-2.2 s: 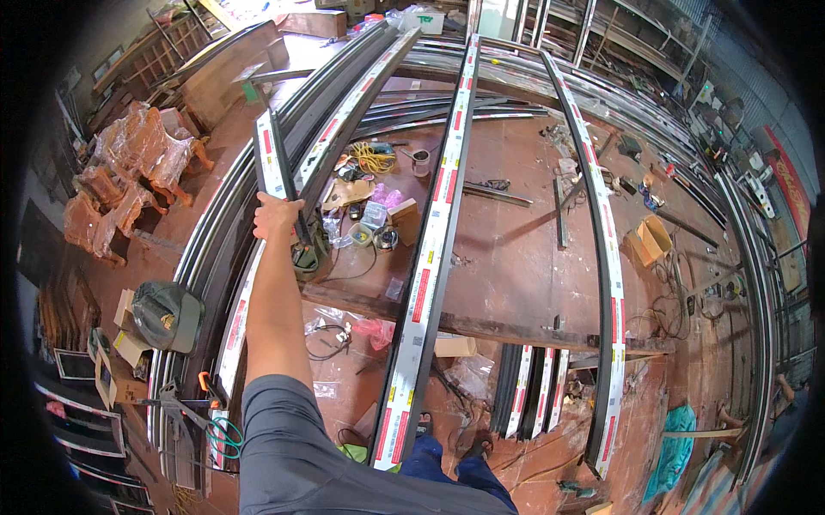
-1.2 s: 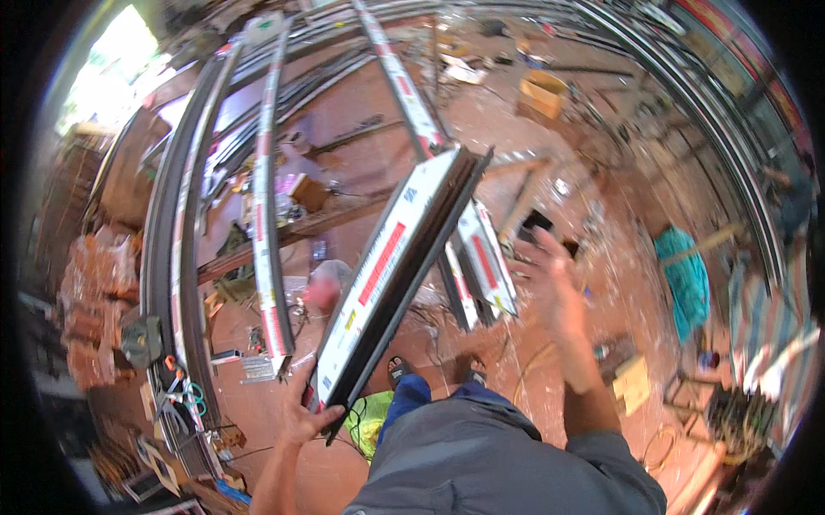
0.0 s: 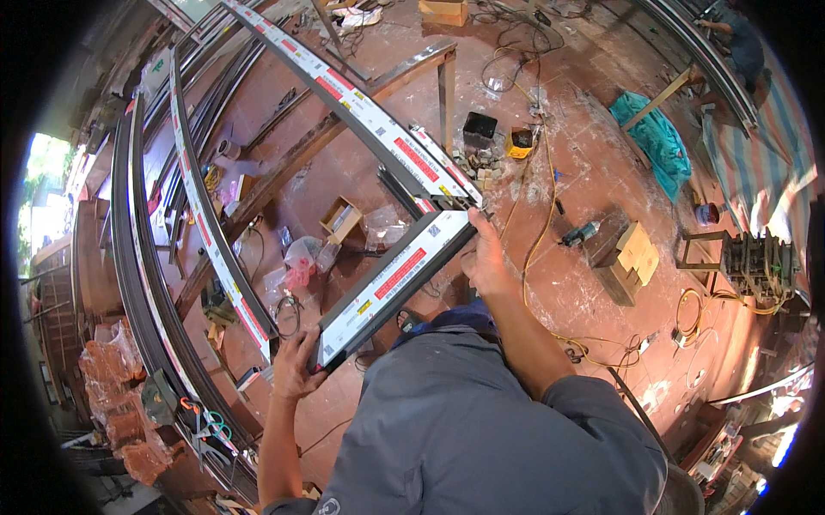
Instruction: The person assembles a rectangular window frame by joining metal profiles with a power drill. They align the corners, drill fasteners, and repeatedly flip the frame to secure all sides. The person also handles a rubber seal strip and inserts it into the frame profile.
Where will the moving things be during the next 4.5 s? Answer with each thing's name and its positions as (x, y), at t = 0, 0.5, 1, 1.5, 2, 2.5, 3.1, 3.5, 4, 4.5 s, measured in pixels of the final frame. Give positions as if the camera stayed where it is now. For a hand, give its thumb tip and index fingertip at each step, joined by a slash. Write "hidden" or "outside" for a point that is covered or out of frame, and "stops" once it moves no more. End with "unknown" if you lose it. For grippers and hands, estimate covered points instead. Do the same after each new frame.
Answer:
short mitred aluminium profile with white film: (393, 283) (366, 290) (367, 295) (371, 289) (370, 295) (367, 294) (366, 290) (363, 292) (368, 284) (364, 281)
left hand: (321, 374)/(314, 329) (312, 353)/(281, 331) (282, 380)/(294, 350) (293, 357)/(295, 348) (292, 367)/(297, 355) (287, 364)/(293, 353) (287, 361)/(292, 351) (288, 359)/(294, 345) (265, 362)/(261, 360) (421, 201)/(429, 157)
right hand: (471, 211)/(465, 205) (486, 204)/(473, 201) (487, 197)/(468, 196) (485, 200)/(465, 197) (483, 206)/(465, 204) (480, 207)/(462, 206) (479, 203)/(461, 201) (477, 206)/(455, 211) (464, 213)/(460, 208) (453, 214)/(454, 209)

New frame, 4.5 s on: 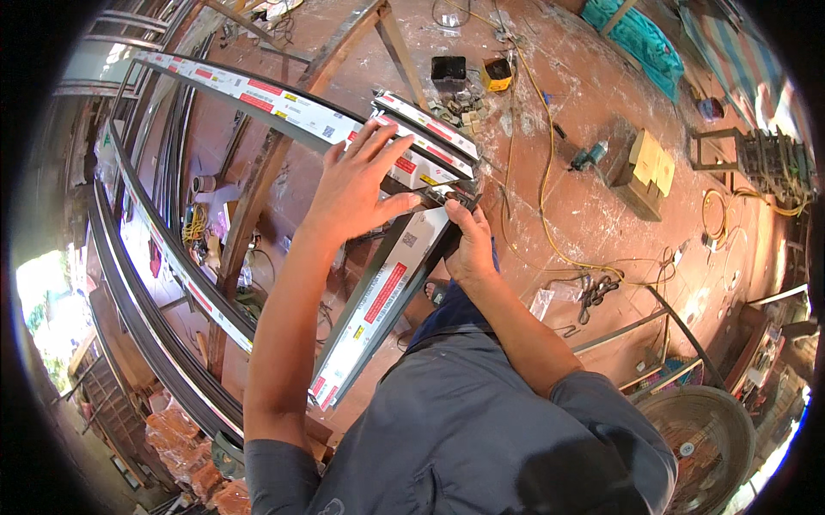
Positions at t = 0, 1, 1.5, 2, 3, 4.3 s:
short mitred aluminium profile with white film: (376, 306) (384, 291) (383, 292) (384, 291) (381, 290) (386, 295)
right hand: (453, 201)/(453, 191) (457, 196)/(459, 186) (458, 192)/(459, 182) (457, 190)/(458, 181) (450, 194)/(452, 181) (474, 189)/(462, 187)

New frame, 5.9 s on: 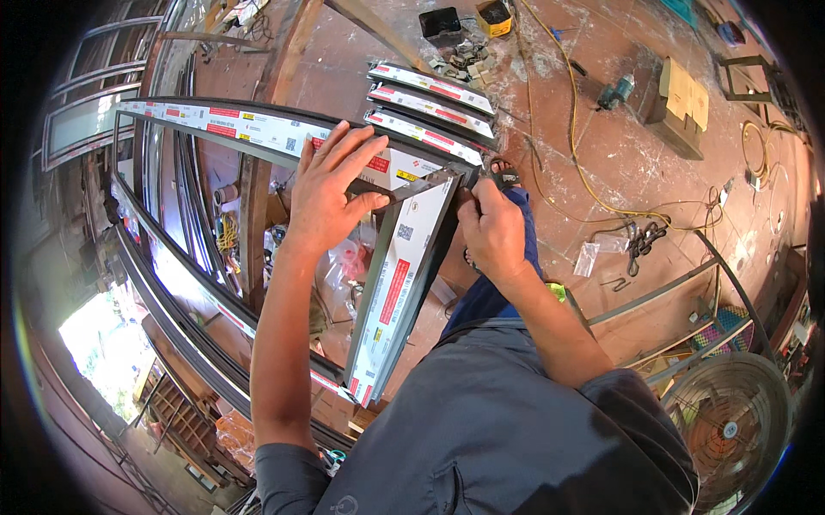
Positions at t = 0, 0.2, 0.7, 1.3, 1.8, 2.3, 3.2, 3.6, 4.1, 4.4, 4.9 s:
short mitred aluminium profile with white film: (396, 290) (394, 286) (394, 296) (413, 283) (413, 283) (390, 282) (373, 302) (369, 314) (368, 315) (368, 326) (366, 327)
long mitred aluminium profile with white film: (228, 125) (233, 114) (233, 120) (168, 158) stops
long mitred aluminium profile with white film: (183, 270) (183, 270) (183, 270) (183, 270) (183, 270) (237, 305) (235, 304) (234, 307) (232, 303) (229, 294) (227, 292)
left hand: (384, 201)/(381, 140) (374, 166)/(370, 122) (385, 127)/(360, 132) (295, 314)/(284, 301) (400, 406)/(404, 383) (368, 373)/(366, 363) (356, 373)/(358, 369) (354, 377)/(356, 372) (362, 376)/(364, 366) (370, 379)/(369, 375) (371, 376)/(370, 368)
right hand: (461, 197)/(473, 205) (461, 197)/(455, 211) (507, 170)/(443, 176) (535, 104)/(519, 110) (279, 319)/(271, 310) (327, 366)/(325, 365) (333, 362)/(325, 363) (335, 358)/(322, 369) (320, 371)/(317, 361) (314, 364)/(311, 351) (311, 362)/(308, 351)

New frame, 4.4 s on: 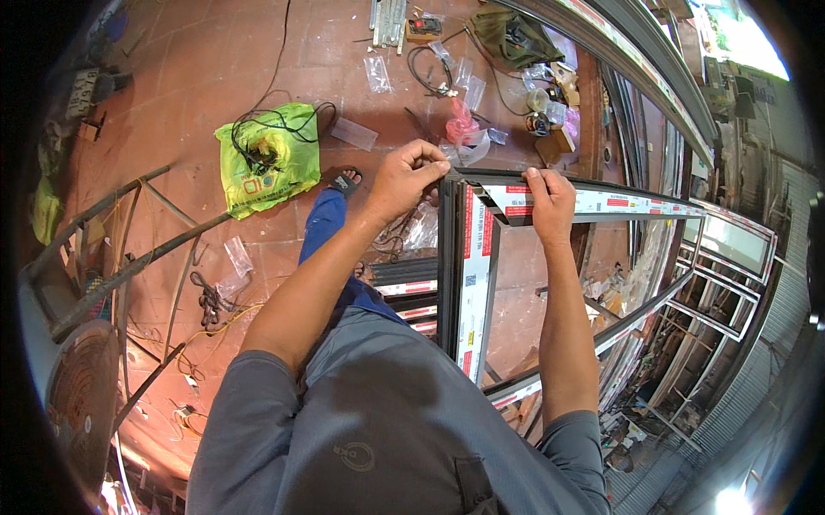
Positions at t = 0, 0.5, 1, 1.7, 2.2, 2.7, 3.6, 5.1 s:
short mitred aluminium profile with white film: (467, 286) (470, 286) (469, 285) (471, 285) (474, 281) (474, 281) (474, 281) (484, 293)
left hand: (445, 165)/(446, 162) (445, 172)/(447, 176) (406, 177)/(440, 197) (446, 190)/(467, 198) (487, 229)/(463, 198) (456, 193)/(444, 177) (360, 181)/(384, 196) (465, 210)/(451, 226)
right hand: (530, 170)/(531, 180) (534, 170)/(536, 177) (527, 159)/(527, 169) (522, 166)/(528, 170) (499, 147)/(509, 163) (526, 161)/(535, 183) stops

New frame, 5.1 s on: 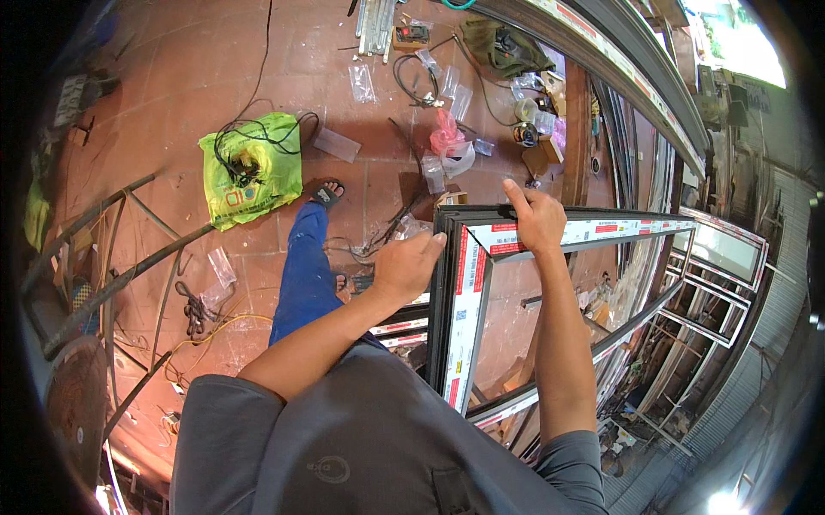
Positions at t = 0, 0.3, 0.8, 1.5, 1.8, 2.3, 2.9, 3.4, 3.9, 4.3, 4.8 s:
short mitred aluminium profile with white film: (458, 322) (458, 326) (462, 322) (458, 340) (452, 355) (450, 375) (454, 376) (454, 367) stops
long mitred aluminium profile with white film: (615, 339) (615, 339) (615, 339) (615, 339) (615, 339) (615, 339) (615, 339) (615, 339) (615, 339) (556, 417) (556, 415)
long mitred aluminium profile with white film: (605, 228) (602, 232) (605, 228) (615, 344) stops
left hand: (438, 238)/(424, 254) (321, 205)/(353, 224) (430, 208)/(450, 229) (424, 207)/(413, 211) (414, 174)/(411, 176) (436, 304)/(482, 320) (434, 313)/(480, 336) (436, 310)/(482, 330) (477, 346)/(503, 351) (485, 415)/(494, 399) (480, 414)/(496, 394)
right hand: (508, 182)/(518, 206) (509, 186)/(519, 209) (512, 186)/(520, 209) (411, 279)/(438, 253) (423, 358)/(416, 354) (419, 400)/(408, 395) (422, 394)/(412, 395) (423, 389)/(412, 389) (428, 386)/(418, 373) (403, 402)/(406, 385) (423, 407)/(415, 410)

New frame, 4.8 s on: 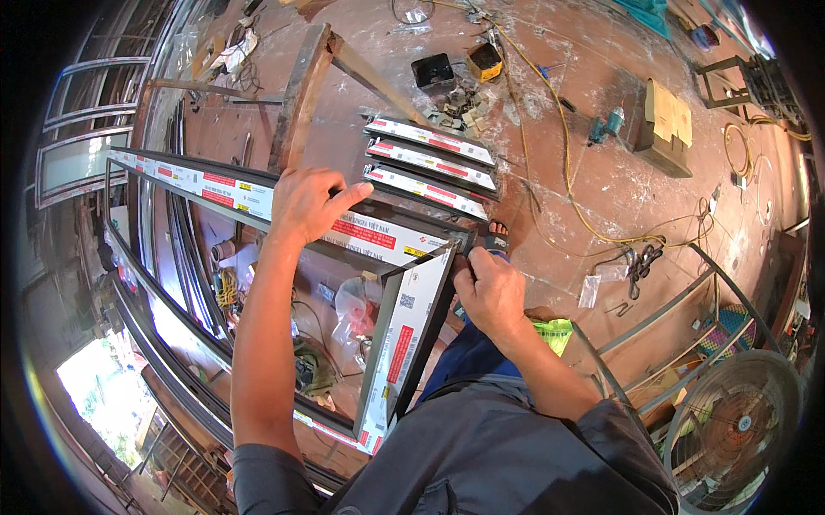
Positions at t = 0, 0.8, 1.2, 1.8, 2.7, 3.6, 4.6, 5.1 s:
short mitred aluminium profile with white film: (402, 350) (400, 350) (385, 348) stops
left hand: (369, 189)/(336, 197) (364, 189)/(332, 198) (365, 186)/(329, 199) (365, 181)/(328, 202) (363, 178)/(331, 194) (372, 208)/(371, 202) (366, 203)/(341, 204) (371, 200)/(341, 203)
right hand: (461, 268)/(476, 272) (488, 257)/(458, 247) (477, 237)/(440, 224) (449, 271)/(459, 273) (442, 273)/(457, 238) (438, 241)/(439, 257) (438, 268)/(429, 272) (409, 348)/(415, 338)

